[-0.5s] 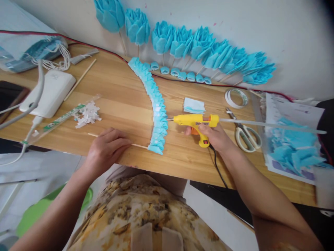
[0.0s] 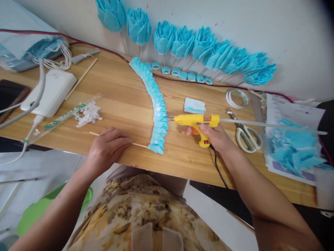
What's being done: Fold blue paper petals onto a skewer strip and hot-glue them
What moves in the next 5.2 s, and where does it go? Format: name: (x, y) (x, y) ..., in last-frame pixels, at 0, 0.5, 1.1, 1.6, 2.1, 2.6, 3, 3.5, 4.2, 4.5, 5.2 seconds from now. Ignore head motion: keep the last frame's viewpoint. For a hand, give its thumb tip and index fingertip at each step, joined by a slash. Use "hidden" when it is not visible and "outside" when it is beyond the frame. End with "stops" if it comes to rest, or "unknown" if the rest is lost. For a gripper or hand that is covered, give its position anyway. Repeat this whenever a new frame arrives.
left hand: (129, 143)/(133, 143) (129, 142)/(134, 142) (128, 141)/(133, 142) (129, 140)/(136, 141) (143, 150)/(145, 149) (152, 150)/(155, 149) (151, 151)/(150, 149) (145, 148)/(146, 147) (149, 145)/(148, 147) (149, 145)/(148, 146) (148, 143)/(151, 144)

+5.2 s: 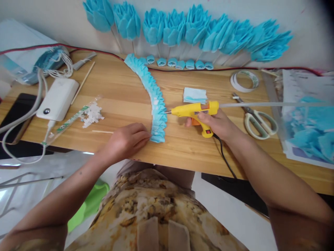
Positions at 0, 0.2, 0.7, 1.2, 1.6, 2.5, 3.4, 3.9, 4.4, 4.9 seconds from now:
yellow hot glue gun: (197, 113) (197, 113) (197, 113) (197, 113) (197, 113) (197, 113) (197, 113) (197, 112) (198, 112) (203, 122)
wooden skewer: (124, 135) (124, 134) (125, 135) (128, 135) (126, 135) (125, 132) (129, 131) stops
right hand: (197, 114)/(190, 120) (196, 114)/(191, 120) (196, 114)/(190, 121) (197, 114)/(189, 119) (197, 113)/(189, 120) (197, 114)/(189, 120) (197, 113)/(188, 122) (197, 113)/(188, 122) (197, 113)/(188, 120) (230, 108)/(189, 135)

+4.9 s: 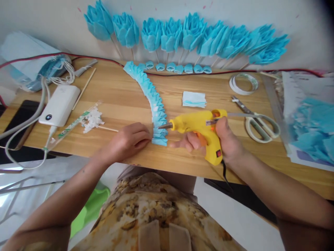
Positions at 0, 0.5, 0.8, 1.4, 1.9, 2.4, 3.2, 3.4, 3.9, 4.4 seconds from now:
yellow hot glue gun: (201, 127) (181, 123) (180, 120) (190, 102) (192, 107) (192, 105) (190, 103) (184, 106) (184, 118) (183, 121)
wooden skewer: (128, 134) (126, 133) (127, 133) (127, 136) (128, 134) (127, 133) (123, 138) stops
blue petal strip: (154, 99) (150, 96) (149, 95) (151, 98) (152, 97) (153, 95) (150, 99) stops
left hand: (149, 138)/(151, 142) (148, 138)/(149, 142) (148, 139)/(149, 140) (140, 135)/(140, 139) (141, 133)/(140, 136) (140, 132)/(142, 133) (133, 137)/(136, 140) stops
right hand: (227, 114)/(188, 140) (202, 108)/(170, 135) (199, 106)/(170, 128) (212, 93)/(186, 118) (198, 105)/(183, 116) (202, 100)/(186, 118) (195, 99)/(183, 116) (186, 105)/(178, 117) (184, 123)/(179, 132) (181, 128)/(179, 135)

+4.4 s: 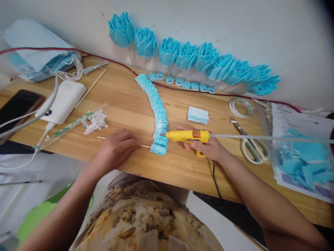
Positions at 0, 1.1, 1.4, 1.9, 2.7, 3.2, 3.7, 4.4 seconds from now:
yellow hot glue gun: (190, 137) (189, 138) (189, 140) (191, 132) (188, 134) (188, 134) (195, 128) (187, 129)
right hand: (189, 144)/(183, 148) (184, 144)/(174, 136) (186, 149)/(177, 136) (191, 139)/(185, 146) (183, 140)/(174, 133) (182, 141)/(174, 131) (195, 133)/(185, 141) (182, 134)/(175, 135)

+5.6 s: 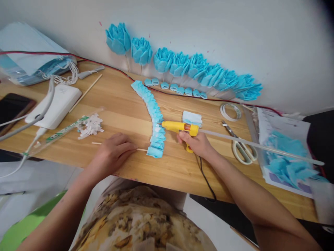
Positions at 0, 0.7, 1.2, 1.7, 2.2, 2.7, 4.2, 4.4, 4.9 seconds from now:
yellow hot glue gun: (182, 128) (183, 129) (193, 127) (194, 128) stops
wooden skewer: (122, 147) (122, 147) (122, 147) (124, 145) (123, 143) (124, 142) (124, 146) (124, 139) (126, 137)
left hand: (133, 148)/(136, 150) (134, 148)/(137, 150) (133, 148)/(136, 149) (134, 145)/(137, 147) (135, 144)/(138, 144) (134, 143)/(139, 143) (134, 145)/(137, 147) (133, 139)/(135, 141) (136, 136)/(138, 139)
right hand: (179, 131)/(182, 143) (177, 133)/(184, 143) (194, 129)/(184, 138) (197, 126)/(184, 135) (198, 126)/(184, 133) (198, 126)/(183, 130) (200, 127)/(186, 134) stops

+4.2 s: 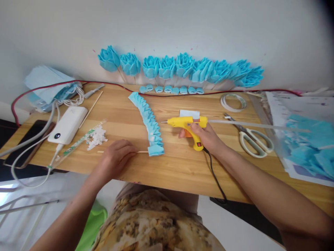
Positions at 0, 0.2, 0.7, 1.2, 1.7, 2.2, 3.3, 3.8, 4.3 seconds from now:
yellow hot glue gun: (189, 125) (189, 125) (189, 126) (188, 127) (181, 135) (179, 137) (179, 138) (180, 139) (179, 142)
wooden skewer: (125, 152) (124, 145) (126, 144) (124, 149) stops
left hand: (134, 150)/(137, 152) (132, 145)/(135, 147) (134, 141)/(137, 144) (130, 148)/(135, 150) stops
right hand: (191, 124)/(182, 134) (190, 124)/(182, 133) (190, 124)/(182, 134) (189, 129)/(180, 136) (177, 141)/(169, 138) (175, 143)/(174, 149) (176, 143)/(182, 153) (176, 144)/(184, 152) (174, 151)/(170, 144)

